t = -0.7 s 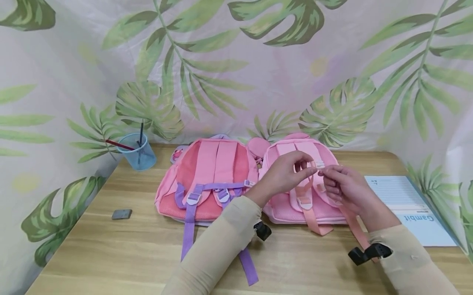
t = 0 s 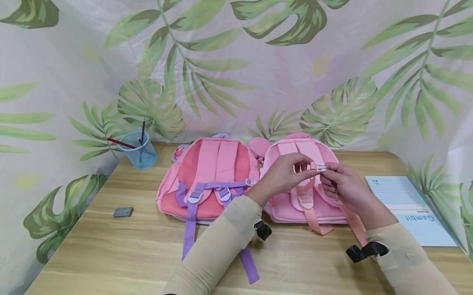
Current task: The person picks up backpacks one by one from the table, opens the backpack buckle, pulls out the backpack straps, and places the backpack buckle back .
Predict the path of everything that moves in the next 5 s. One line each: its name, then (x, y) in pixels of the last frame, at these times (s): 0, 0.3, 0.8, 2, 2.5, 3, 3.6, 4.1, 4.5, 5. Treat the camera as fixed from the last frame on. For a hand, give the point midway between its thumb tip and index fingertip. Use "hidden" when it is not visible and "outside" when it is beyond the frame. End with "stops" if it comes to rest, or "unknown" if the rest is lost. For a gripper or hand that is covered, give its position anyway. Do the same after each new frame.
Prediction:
salmon-pink backpack chest strap with buckle: (316, 167) (316, 168) (316, 169) (317, 173) (316, 174) (317, 174) (318, 173) (319, 173) (321, 172) (325, 174)
left hand: (306, 170) (306, 171) (306, 172) (300, 186) (296, 190) stops
right hand: (308, 171) (307, 172) (311, 173) (313, 169) (314, 169) (318, 165) (320, 164) (324, 163) (326, 163) (331, 165)

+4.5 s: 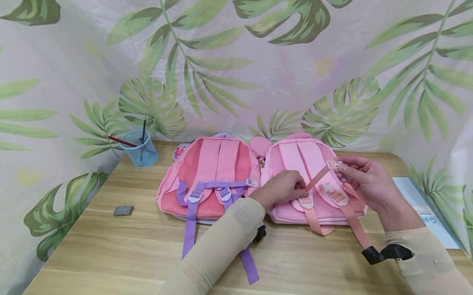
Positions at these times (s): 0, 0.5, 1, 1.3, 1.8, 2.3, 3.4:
salmon-pink backpack chest strap with buckle: (322, 173) (327, 174) (334, 180) (336, 184) (334, 188) stops
left hand: (296, 192) (296, 192) (296, 192) (296, 192) (296, 192) (296, 192) (290, 179)
right hand: (328, 164) (333, 165) (347, 172) (352, 177) (346, 187) (345, 187) (348, 184)

